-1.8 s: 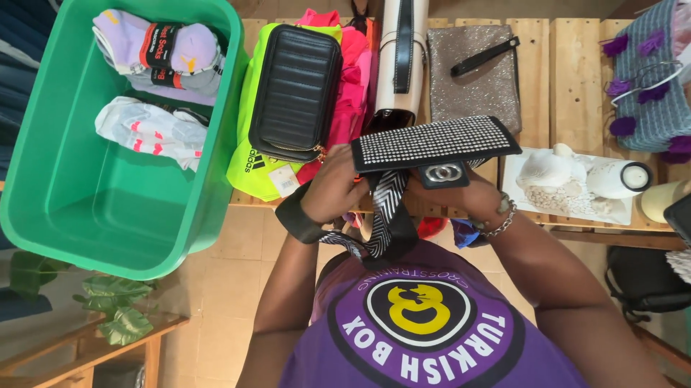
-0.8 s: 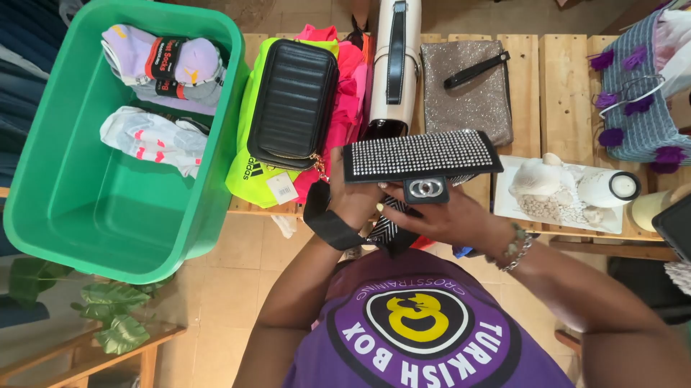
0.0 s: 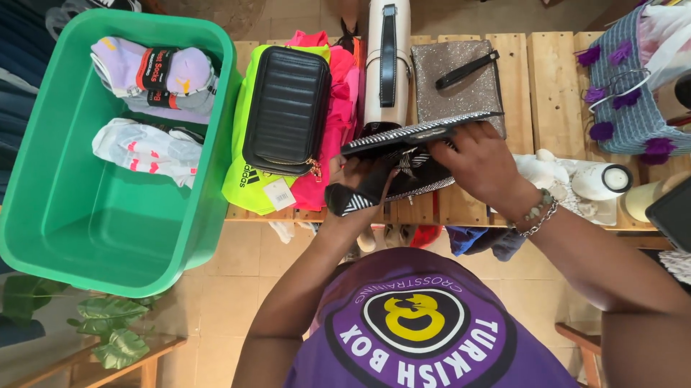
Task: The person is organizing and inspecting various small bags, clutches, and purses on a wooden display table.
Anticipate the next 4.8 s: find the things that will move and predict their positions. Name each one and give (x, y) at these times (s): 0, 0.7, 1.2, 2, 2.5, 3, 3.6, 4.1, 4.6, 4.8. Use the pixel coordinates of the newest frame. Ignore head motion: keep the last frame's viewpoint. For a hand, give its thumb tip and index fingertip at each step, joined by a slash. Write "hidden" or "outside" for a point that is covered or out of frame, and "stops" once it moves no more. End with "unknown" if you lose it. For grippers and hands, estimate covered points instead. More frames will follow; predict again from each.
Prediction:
left hand: (403, 178)/(402, 193) (355, 203)/(326, 171) (403, 198)/(401, 191) (400, 198)/(387, 190) (377, 195)/(361, 179) (378, 200)/(371, 186) (356, 197)/(348, 172) (365, 185)/(359, 175) (375, 178)/(363, 171) (360, 192)/(344, 165)
right hand: (437, 153)/(430, 149) (440, 167)/(439, 162) (418, 184)/(422, 175) (435, 191)/(448, 186) (442, 190)/(446, 181) (446, 126)/(447, 125) (445, 118)/(453, 117) (444, 120)/(451, 118) (442, 116)/(457, 121) (443, 117)/(448, 113)

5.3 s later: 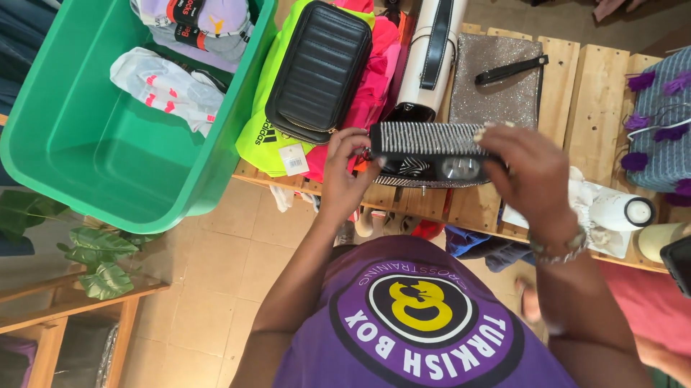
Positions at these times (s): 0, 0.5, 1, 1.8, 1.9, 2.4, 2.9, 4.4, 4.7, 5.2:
black rhinestone handbag with chevron strap: (437, 151) (439, 160) (440, 159) (437, 158) (437, 157) (437, 159) (438, 158) (435, 218) (433, 218) (427, 206)
left hand: (382, 163)/(373, 145) (394, 171)/(381, 126) (399, 158)/(378, 120) (408, 188)/(368, 130) (407, 183)/(371, 134) (407, 175)/(372, 130) (402, 175)/(352, 123) (403, 204)/(410, 186) (418, 212)/(425, 205) (400, 179)/(413, 175)
right hand: (481, 152)/(480, 142) (465, 194)/(459, 181) (460, 180)/(451, 172) (437, 197)/(426, 182) (440, 194)/(430, 182) (433, 202)/(425, 191) (434, 203)/(426, 188) (450, 195)/(453, 178) (455, 197)/(453, 183) (434, 254)/(457, 204)

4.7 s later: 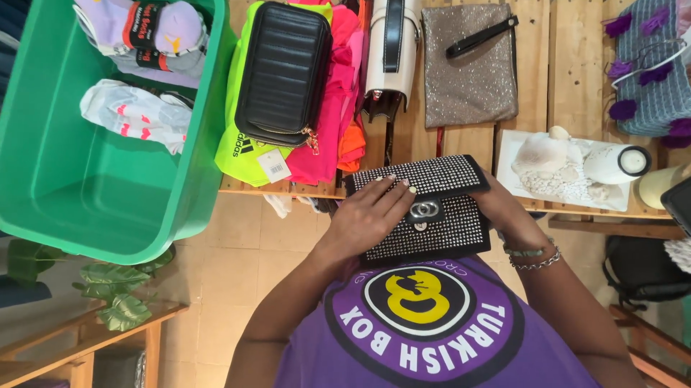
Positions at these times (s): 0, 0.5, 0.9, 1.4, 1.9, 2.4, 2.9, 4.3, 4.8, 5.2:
black rhinestone handbag with chevron strap: (421, 207) (412, 195) (410, 167) (411, 164) (411, 163) (409, 164) (421, 140) (411, 145) (407, 158) (400, 164)
left hand: (404, 203)/(411, 195) (382, 173)/(394, 167) (383, 124)/(387, 119) (395, 134)/(401, 131) (378, 164)/(401, 152) (369, 145)/(368, 129) (367, 114)/(376, 105) (363, 100)/(372, 84) (405, 182)/(384, 152) (322, 153)/(317, 160)
right hand: (439, 182)/(437, 168) (428, 243)/(441, 190) (433, 216)/(404, 175) (428, 207)/(408, 164) (427, 206)/(424, 169) (426, 203)/(415, 166) (436, 172)/(441, 159) (478, 125)/(496, 110) (474, 130)/(493, 95) (614, 54)/(643, 33)

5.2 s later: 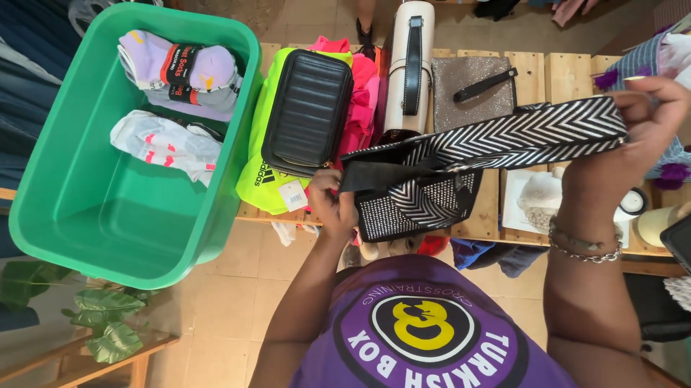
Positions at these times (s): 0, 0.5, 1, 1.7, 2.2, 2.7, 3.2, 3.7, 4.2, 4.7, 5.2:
black rhinestone handbag with chevron strap: (419, 194) (420, 188) (419, 193) (413, 180) (406, 217) (406, 187) (418, 200) (417, 216) (407, 221) (411, 217) (436, 219)
left hand: (344, 181)/(339, 188) (366, 149)/(359, 125) (337, 133)/(328, 111) (250, 126)/(251, 141) (256, 122)/(253, 78) (208, 137)/(199, 111) (269, 170)/(261, 151) (268, 149)/(272, 133) (335, 200)/(348, 162) (356, 178)/(359, 150) (215, 2)/(200, 43)
right hand: (611, 105)/(636, 89) (547, 159)/(542, 110) (607, 110)/(631, 60) outside/(664, 22) (567, 140)/(609, 48) (619, 126)/(649, 104) (622, 123)/(646, 107) (594, 145)/(602, 90) (594, 119)/(575, 95) (437, 228)/(433, 155) (578, 218)/(552, 208)

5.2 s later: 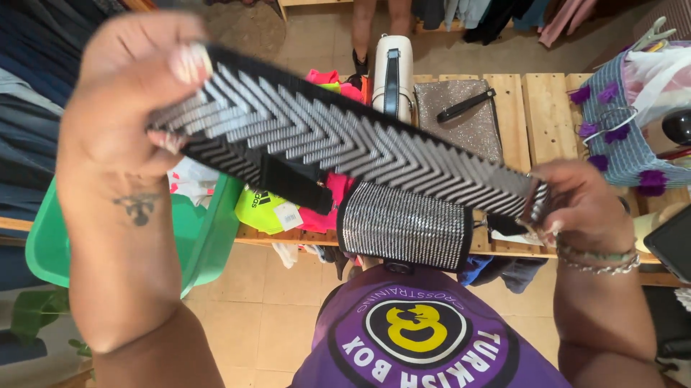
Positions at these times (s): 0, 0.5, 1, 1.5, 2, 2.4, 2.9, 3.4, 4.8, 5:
black rhinestone handbag with chevron strap: (406, 226) (413, 219) (429, 218) (439, 213) (436, 204) (434, 214) (433, 180) (433, 183) (439, 169) (436, 176)
left hand: (207, 59)/(198, 88) (332, 77)/(297, 85) (352, 242)/(384, 204) (389, 260)/(419, 234) (368, 263)/(428, 252) (380, 234)/(398, 210) (369, 191)/(372, 189) (371, 189)/(370, 181) (426, 203)/(426, 178) (429, 207)/(426, 181)
right hand: (544, 223)/(524, 215) (652, 30)/(645, 76) outside/(667, 110) (677, 101)/(639, 93) (592, 114)/(573, 84) (555, 143)/(535, 131) (475, 292)/(447, 272) (419, 247)/(437, 245) (438, 218)/(430, 218) (438, 222)/(433, 223)

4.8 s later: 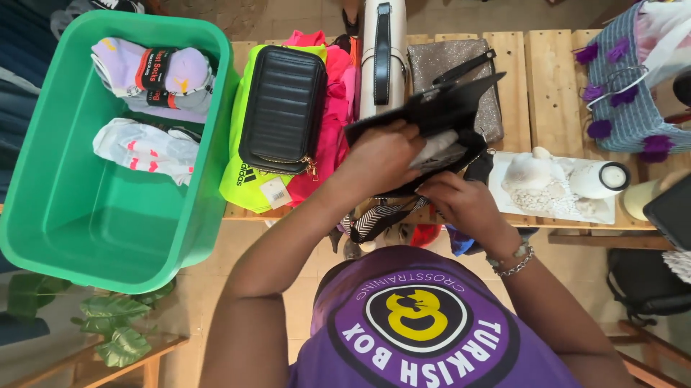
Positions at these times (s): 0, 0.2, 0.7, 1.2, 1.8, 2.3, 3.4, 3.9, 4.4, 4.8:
black rhinestone handbag with chevron strap: (430, 140) (427, 149) (427, 154) (430, 150) (433, 151) (434, 149) (420, 147) (420, 148) (415, 150) (411, 151)
white and grey stuffing bundle: (436, 151) (437, 148) (438, 141) (287, 98) (339, 77) (338, 71) (335, 84) stops
left hand: (416, 177)/(416, 151) (420, 181)/(417, 154) (413, 179)/(406, 146) (293, 129)/(272, 93) (343, 111)/(324, 62) (354, 122)/(349, 100) (353, 154)/(378, 137) (355, 154)/(377, 138) (353, 157)/(379, 136) (355, 151)/(378, 136)
right hand: (428, 193)/(421, 193) (429, 197)/(424, 198) (426, 183)/(420, 180) (423, 176)/(429, 165) (427, 183)/(424, 174) (422, 183)/(431, 169) (420, 159)/(421, 156) (403, 169)/(397, 165) (459, 148)/(465, 133) (413, 184)/(416, 175)

